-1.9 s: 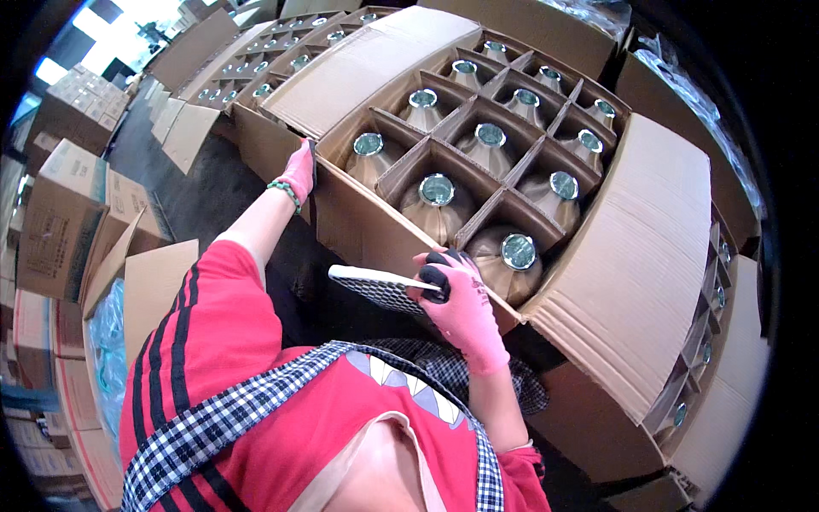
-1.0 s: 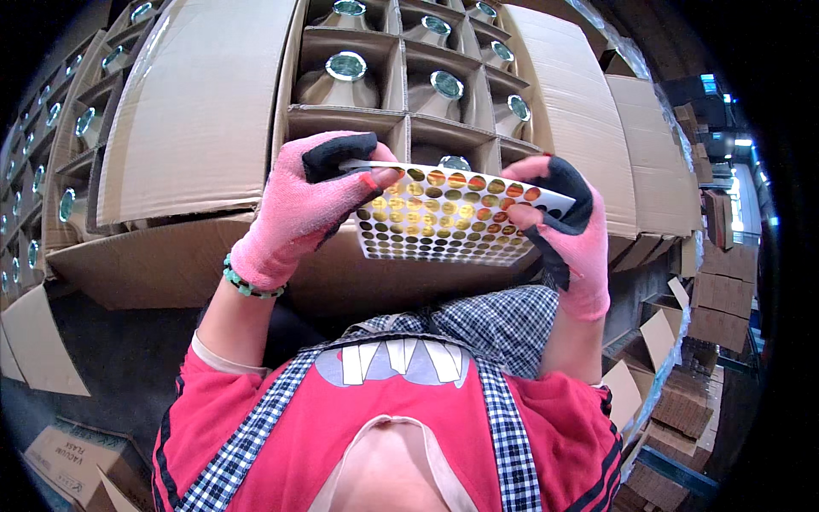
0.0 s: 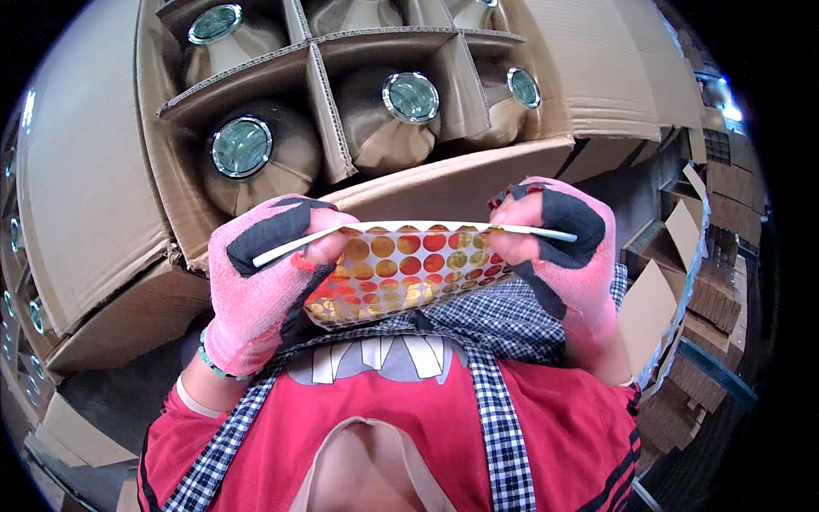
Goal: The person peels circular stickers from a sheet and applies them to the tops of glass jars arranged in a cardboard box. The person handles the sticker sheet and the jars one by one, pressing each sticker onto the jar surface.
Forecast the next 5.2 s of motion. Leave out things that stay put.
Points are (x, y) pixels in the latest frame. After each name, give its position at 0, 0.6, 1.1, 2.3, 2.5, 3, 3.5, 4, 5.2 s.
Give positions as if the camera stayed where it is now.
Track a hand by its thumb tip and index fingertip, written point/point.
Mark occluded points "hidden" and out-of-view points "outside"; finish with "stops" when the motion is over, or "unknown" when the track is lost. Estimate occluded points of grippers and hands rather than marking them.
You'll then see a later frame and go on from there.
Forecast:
sheet of round gold stickers: (409, 266) (418, 249) (422, 260) (422, 260) (434, 285) (413, 251) (404, 243) (432, 303) (308, 303)
round gold sticker: hidden hidden hidden (549, 124) (535, 120) (503, 114) stops
round gold sticker: hidden hidden hidden hidden hidden hidden hidden (420, 174) (382, 140)
left hand: (343, 245)/(345, 225) (356, 245)/(355, 225) (358, 244)/(358, 224) (366, 258)/(367, 243) (381, 283)/(390, 266) (353, 248)/(352, 231) (351, 239)/(351, 223) (400, 331)/(418, 300) (246, 314)/(239, 285)
right hand: (495, 253)/(495, 225) (493, 243)/(493, 220) (494, 259)/(494, 229) (557, 129)/(565, 122) (520, 122)/(524, 115) (537, 131)/(542, 106) (490, 227)/(495, 212) (443, 165)/(451, 149) (429, 250)/(460, 217)

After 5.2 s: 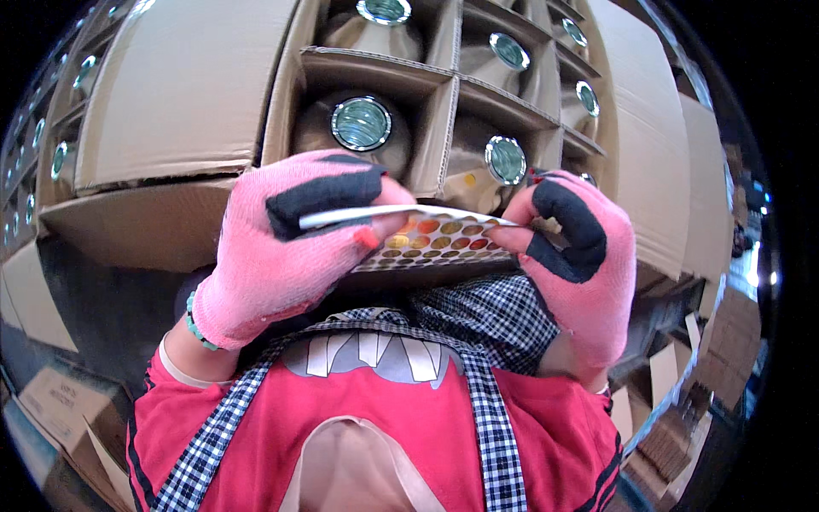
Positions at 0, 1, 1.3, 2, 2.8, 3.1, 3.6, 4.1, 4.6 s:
sheet of round gold stickers: (429, 238) (362, 252) (367, 249) (376, 275) (380, 248) (374, 248) (410, 242) (410, 238) (390, 234)
round gold sticker: hidden hidden hidden hidden (436, 213) (470, 184) (518, 144) (555, 115) hidden
left hand: (390, 225)/(395, 205) (316, 253)/(321, 231) (330, 247)/(331, 228) (341, 291)/(346, 267) (348, 252)/(346, 225) (338, 245)/(338, 222) (355, 240)/(352, 221) (350, 235)/(351, 220) (348, 241)/(350, 219)
right hand: (501, 241)/(525, 228) (446, 228)/(452, 211) (459, 234)/(477, 210) (347, 109)/(339, 76) (448, 225)/(449, 208) (448, 231)/(456, 221) (569, 112)/(571, 91) (564, 94)/(578, 71) (442, 220)/(443, 196)

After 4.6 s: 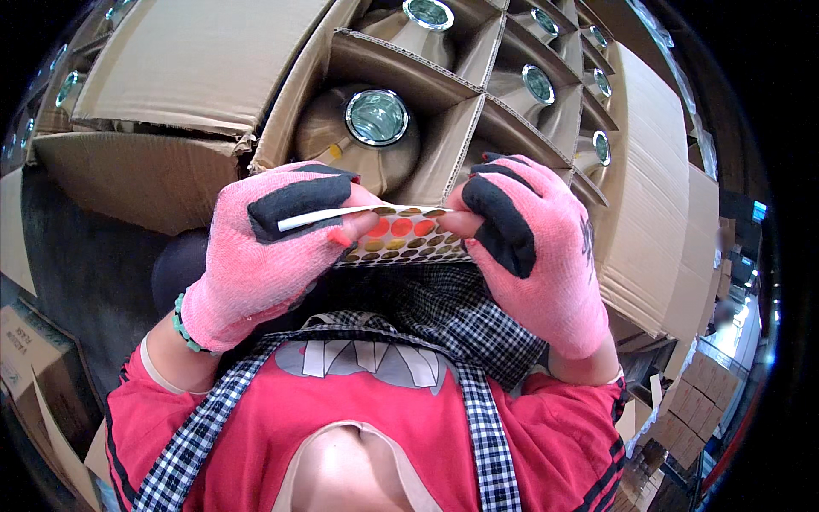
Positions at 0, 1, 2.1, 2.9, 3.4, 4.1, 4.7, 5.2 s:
sheet of round gold stickers: (407, 234) (397, 226) (384, 226) (372, 227) (379, 221) (402, 236) (383, 249) (375, 232)
left hand: (359, 232)/(366, 208) (367, 211)/(367, 193) (355, 217)/(363, 197) (346, 211)/(355, 193) (340, 195)/(345, 184) (348, 220)/(348, 206) (345, 198)/(353, 174) (348, 187)/(352, 174)
right hand: (464, 232)/(474, 205) (453, 222)/(455, 206) (423, 221)/(436, 178) (416, 201)/(414, 175) (427, 169)/(426, 144) outside (431, 200)/(424, 153) (412, 211)/(402, 175)

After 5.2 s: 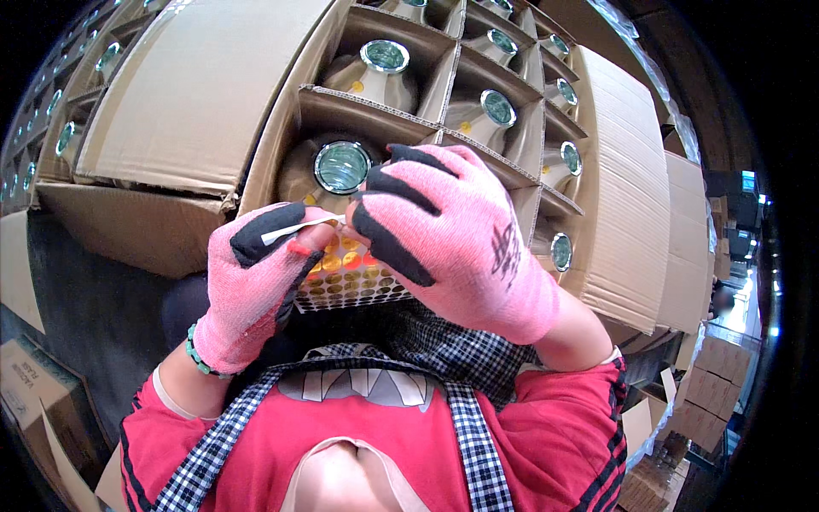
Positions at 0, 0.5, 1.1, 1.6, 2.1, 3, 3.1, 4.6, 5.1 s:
sheet of round gold stickers: (348, 271) (393, 256) (388, 256) (370, 258) (359, 255) (386, 245) (386, 245) (340, 258) (351, 239)
left hand: (321, 234)/(325, 221) (346, 234)/(345, 221) (345, 226)/(344, 213) (329, 234)/(331, 218) (328, 222)/(330, 212) (322, 206)/(319, 193) (321, 205)/(318, 192) (303, 193)/(325, 200) (291, 178)/(317, 183)
right hand: (380, 249)/(365, 219) (559, 90)/(566, 86) (558, 64)/(561, 54) (400, 228)/(410, 209) (387, 230)/(391, 206) (494, 39)/(501, 34) (488, 43)/(492, 37) (351, 190)/(341, 182) (392, 38)/(393, 28)

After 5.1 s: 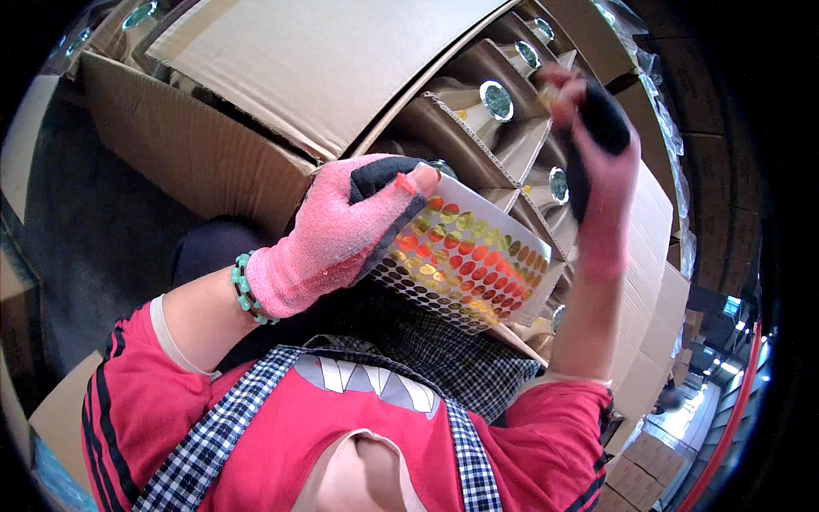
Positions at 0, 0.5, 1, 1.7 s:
sheet of round gold stickers: (458, 256) (462, 255) (456, 251) (512, 305)
left hand: (433, 178)/(440, 191) (432, 188)/(432, 196) (428, 183)/(431, 193) (527, 263)/(519, 252)
right hand: (551, 108)/(551, 99) (505, 54)/(511, 48) (570, 77)/(571, 68) (538, 293)/(552, 283)

